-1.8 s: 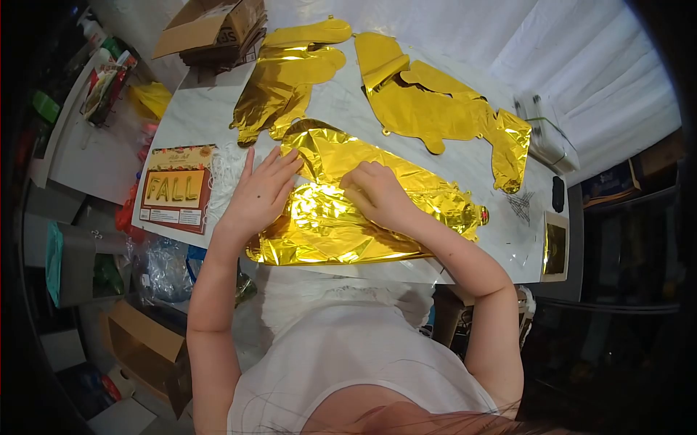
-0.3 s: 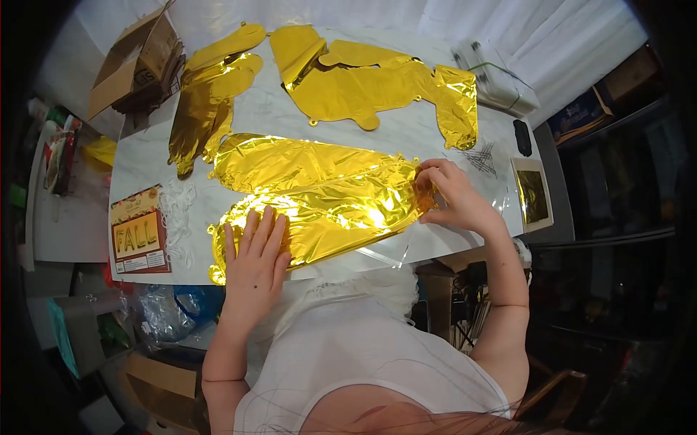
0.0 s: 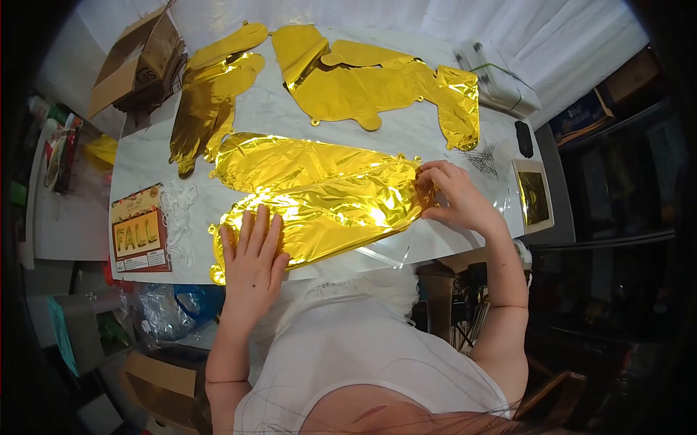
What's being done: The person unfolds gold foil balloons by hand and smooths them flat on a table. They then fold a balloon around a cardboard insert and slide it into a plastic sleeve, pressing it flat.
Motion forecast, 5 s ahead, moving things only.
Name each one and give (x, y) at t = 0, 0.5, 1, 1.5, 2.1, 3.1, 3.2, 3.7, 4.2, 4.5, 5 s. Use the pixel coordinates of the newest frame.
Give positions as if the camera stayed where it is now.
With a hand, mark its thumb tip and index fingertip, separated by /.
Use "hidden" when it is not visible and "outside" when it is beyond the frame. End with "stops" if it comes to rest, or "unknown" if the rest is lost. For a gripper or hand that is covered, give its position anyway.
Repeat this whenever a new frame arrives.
gold foil balloon: (321, 201) (312, 197) (311, 196) (305, 201) (300, 199) (317, 220) (321, 218) (324, 218) stops
right hand: (425, 219)/(423, 184) (365, 236)/(344, 216) (363, 243)/(339, 226) (306, 161)/(302, 136) (297, 156)/(301, 140) (321, 237)/(302, 212) (322, 236)/(302, 213) (337, 225)/(330, 179) (351, 232)/(340, 188) (338, 236)/(321, 203) (334, 233)/(319, 201)

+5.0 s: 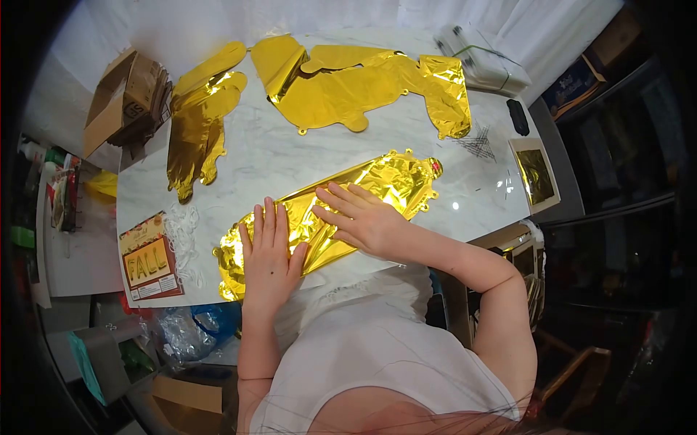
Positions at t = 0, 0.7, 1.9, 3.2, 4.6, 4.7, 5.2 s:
gold foil balloon: (325, 222) (323, 223) (317, 225) (307, 231) (303, 234) (303, 234) (297, 237)
FALL cardboard insert card: (149, 258) (149, 258) (149, 258) (160, 304) (351, 212) stops
left hand: (303, 244)/(278, 206) (303, 243)/(278, 206) (255, 260)/(230, 227) (165, 352)/(159, 357) (233, 293)/(244, 304) (234, 293)/(247, 303) (287, 294)/(280, 281)
right hand: (335, 239)/(315, 209) (335, 210)/(334, 167) (356, 192)/(356, 152) (368, 174)/(353, 152) (363, 233)/(354, 201) (365, 234)/(354, 202) unknown

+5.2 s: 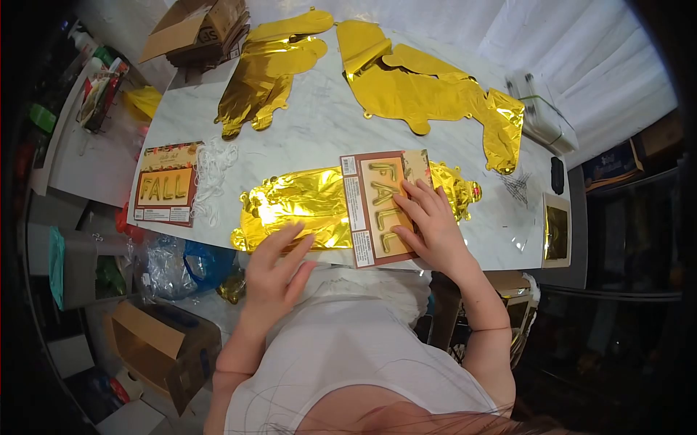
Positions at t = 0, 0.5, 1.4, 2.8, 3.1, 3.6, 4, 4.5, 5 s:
gold foil balloon: (338, 209) (338, 207) (340, 209) (408, 201) (409, 200) (411, 199) (413, 199) (415, 200) (438, 194)
FALL cardboard insert card: (389, 206) (388, 206) (391, 205) (392, 161) (396, 159) (401, 158) (406, 160) (422, 274) (443, 222)
left hand: (306, 261)/(305, 246) (325, 244)/(327, 229) (243, 244)/(235, 244) (355, 209)/(352, 172) (367, 216)/(355, 173) (370, 216)/(360, 172) (372, 215)/(370, 173) (373, 215)/(370, 173) (368, 210)/(369, 174)

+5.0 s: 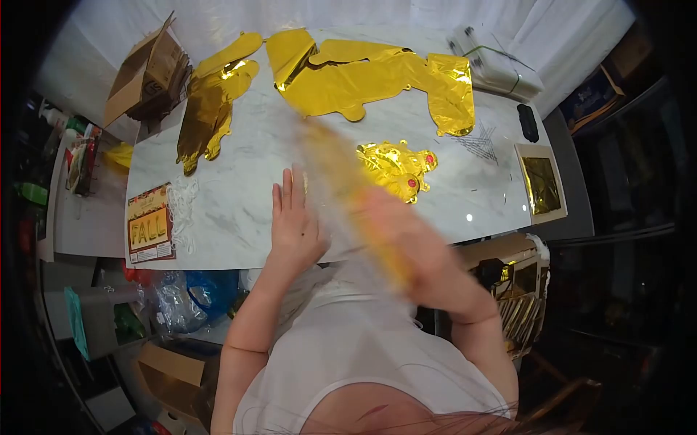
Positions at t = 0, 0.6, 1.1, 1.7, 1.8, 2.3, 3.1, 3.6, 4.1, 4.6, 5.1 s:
gold foil balloon: (387, 174) (375, 178) (388, 171) (392, 169) (392, 169) (389, 177) (392, 176) (393, 177) (393, 174) (362, 199) (354, 197)
FALL cardboard insert card: (348, 201) (305, 224) (328, 199) (336, 198) (336, 198) (335, 202) (336, 204) (338, 206) (336, 206) (333, 213) (330, 212)
left hand: (316, 207)/(310, 173) (272, 198)/(293, 175) (313, 201)/(306, 181) (324, 208)/(324, 167) (339, 212)/(341, 173) (350, 220)/(346, 176) (358, 233)/(346, 177) (353, 232)/(346, 178) (352, 235)/(347, 176) (353, 237)/(337, 174) (352, 233)/(345, 184)
right hand: (383, 267)/(366, 212) (340, 252)/(324, 212) (352, 250)/(341, 195) (351, 238)/(346, 194) (353, 234)/(347, 194) (387, 167)/(389, 137) (385, 172)/(376, 140) (387, 169)/(381, 150) (383, 160)/(384, 149) (335, 173)/(336, 170) (328, 149)/(337, 157)

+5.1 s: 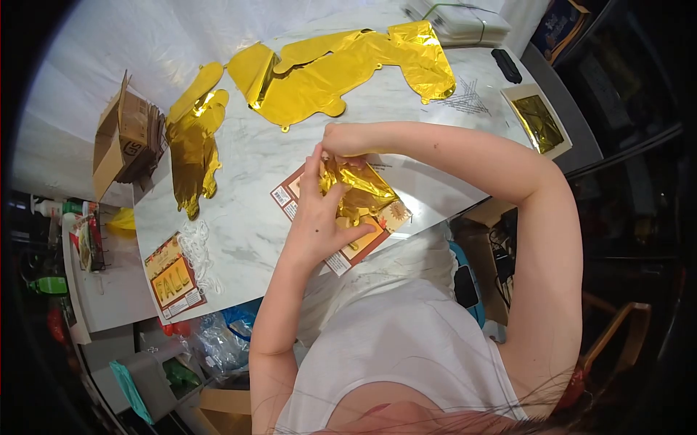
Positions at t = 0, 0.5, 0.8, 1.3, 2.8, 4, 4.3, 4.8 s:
gold foil balloon: (359, 190) (353, 191) (345, 189) (341, 195) (340, 186) (318, 246) (316, 241) (378, 204)
FALL cardboard insert card: (340, 212) (332, 209) (330, 208) (327, 218) (250, 264) (250, 264) (250, 264) (264, 253)
left hand: (369, 226)/(347, 180) (368, 228)/(345, 187) (372, 230)/(345, 177) (358, 263)/(370, 238) (380, 236)/(347, 199) (268, 236)/(275, 216) (266, 237)/(279, 222) (308, 288)/(293, 259)
right hand: (320, 151)/(331, 155) (354, 167)/(343, 144) (352, 188)/(334, 149) (352, 189)/(336, 149) (350, 156)/(349, 136) (325, 207)/(317, 182) (340, 184)/(336, 193) (397, 179)/(398, 166)

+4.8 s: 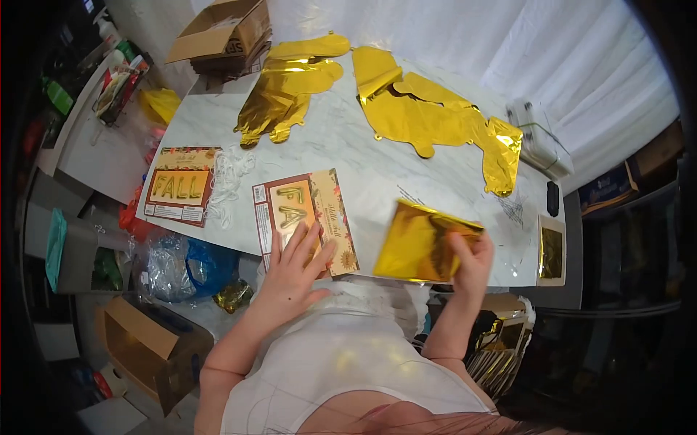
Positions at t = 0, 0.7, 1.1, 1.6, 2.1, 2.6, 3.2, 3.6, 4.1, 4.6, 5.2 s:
gold foil balloon: (427, 244) (459, 244) (451, 237) stops
FALL cardboard insert card: (305, 223) (350, 223) stops
small coil of white string: hidden hidden (213, 213) (212, 235) (222, 219) (361, 240) (367, 241) (372, 236) (370, 248) (363, 211) (358, 235)
left hand: (325, 276)/(332, 244) (308, 227)/(280, 188) (228, 228)/(218, 222) (225, 238)/(218, 232) (200, 218)/(211, 211) (352, 233)/(356, 222) (355, 242)/(366, 227) (346, 261)/(373, 252) (360, 254)/(373, 250) (355, 230)/(364, 220) (352, 241)/(363, 232)
right hand: (453, 234)/(457, 225) (483, 236)/(484, 232) (478, 234)/(477, 227) stops

